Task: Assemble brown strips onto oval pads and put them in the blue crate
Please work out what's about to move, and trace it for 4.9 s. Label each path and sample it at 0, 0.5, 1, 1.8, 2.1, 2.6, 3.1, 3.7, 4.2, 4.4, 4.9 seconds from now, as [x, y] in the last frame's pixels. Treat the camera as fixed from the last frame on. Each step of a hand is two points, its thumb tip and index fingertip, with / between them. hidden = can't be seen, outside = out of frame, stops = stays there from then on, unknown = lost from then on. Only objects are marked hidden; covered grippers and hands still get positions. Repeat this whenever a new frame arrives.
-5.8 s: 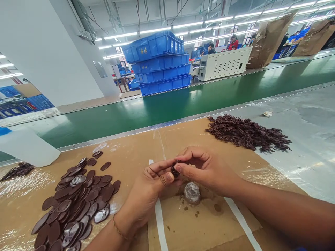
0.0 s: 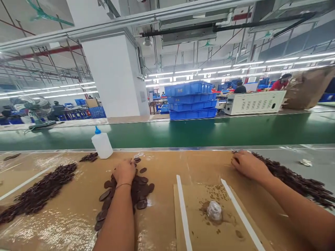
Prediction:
brown oval pad: hidden hidden hidden [170, 162] [168, 160] [168, 161] [177, 158] [188, 164] [208, 180] stops
brown branched strip: hidden [234, 152] [225, 166] [221, 194] [220, 194] [222, 197] [222, 196] [227, 184] [221, 176] [218, 179] [214, 181]
left hand: [137, 163]/[132, 161] [141, 160]/[138, 157] [143, 152]/[140, 154] [178, 161]/[174, 161] [176, 161]/[173, 158] [176, 160]/[174, 157] [184, 163]/[179, 152] [194, 170]/[189, 157] [213, 187]/[208, 173] stops
right hand: [231, 159]/[235, 162] [234, 149]/[234, 153] [227, 162]/[224, 168] [212, 201]/[211, 204] [212, 201]/[212, 204] [215, 203]/[213, 206] [217, 203]/[214, 205] [218, 178]/[220, 182] [218, 169]/[219, 174] [217, 172]/[218, 177] [213, 177]/[215, 178]

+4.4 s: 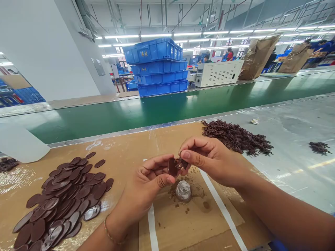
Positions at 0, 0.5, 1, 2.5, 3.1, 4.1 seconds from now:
brown branched strip: [182, 164] [178, 167] [174, 168] [172, 169] stops
right hand: [181, 156]/[182, 160] [177, 162]/[179, 162] [176, 167]/[179, 167] [171, 166]/[175, 169] [170, 165]/[175, 168] [169, 168]/[175, 166]

